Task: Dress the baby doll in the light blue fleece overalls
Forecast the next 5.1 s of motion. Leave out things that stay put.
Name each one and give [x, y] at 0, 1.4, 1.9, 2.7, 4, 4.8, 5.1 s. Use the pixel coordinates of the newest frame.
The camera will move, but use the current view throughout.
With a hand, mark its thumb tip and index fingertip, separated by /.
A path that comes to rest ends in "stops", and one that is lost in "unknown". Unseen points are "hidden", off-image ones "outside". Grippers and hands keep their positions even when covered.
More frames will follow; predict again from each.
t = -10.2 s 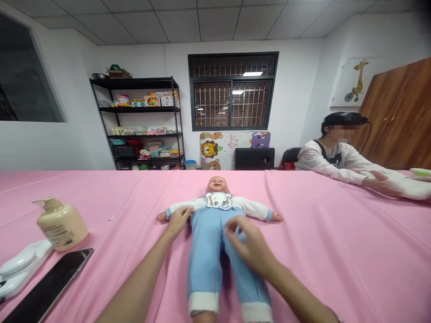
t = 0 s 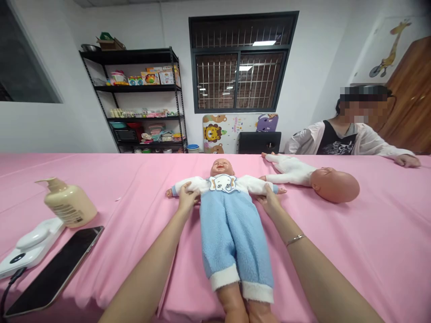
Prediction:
baby doll in light blue fleece overalls: [228, 214] [218, 214] [213, 216] [219, 213] [217, 215] [218, 211] [223, 211]
left hand: [199, 191]/[191, 183] [186, 187]/[180, 184] [182, 190]/[177, 187] [197, 190]/[191, 188] [181, 190]/[180, 189] [186, 188]/[187, 185] [188, 189]/[189, 187]

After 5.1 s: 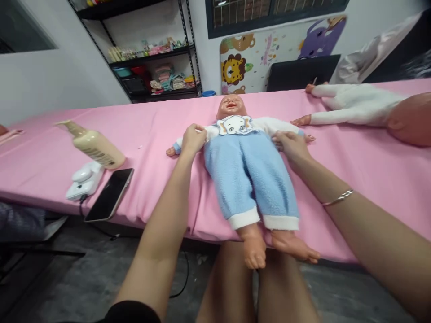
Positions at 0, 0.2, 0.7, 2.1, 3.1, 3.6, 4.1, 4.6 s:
left hand: [203, 134]/[203, 132] [202, 132]/[203, 131] [202, 130]/[201, 123] [205, 139]/[207, 134] [206, 141]/[208, 138] [206, 142]/[209, 138] [208, 141]/[211, 136] [208, 137]/[211, 134]
right hand: [275, 134]/[273, 140] [280, 132]/[275, 138] [280, 130]/[273, 136] [269, 133]/[268, 141] [271, 132]/[267, 142] [269, 133]/[267, 142] [271, 137]/[267, 141] [267, 133]/[269, 146]

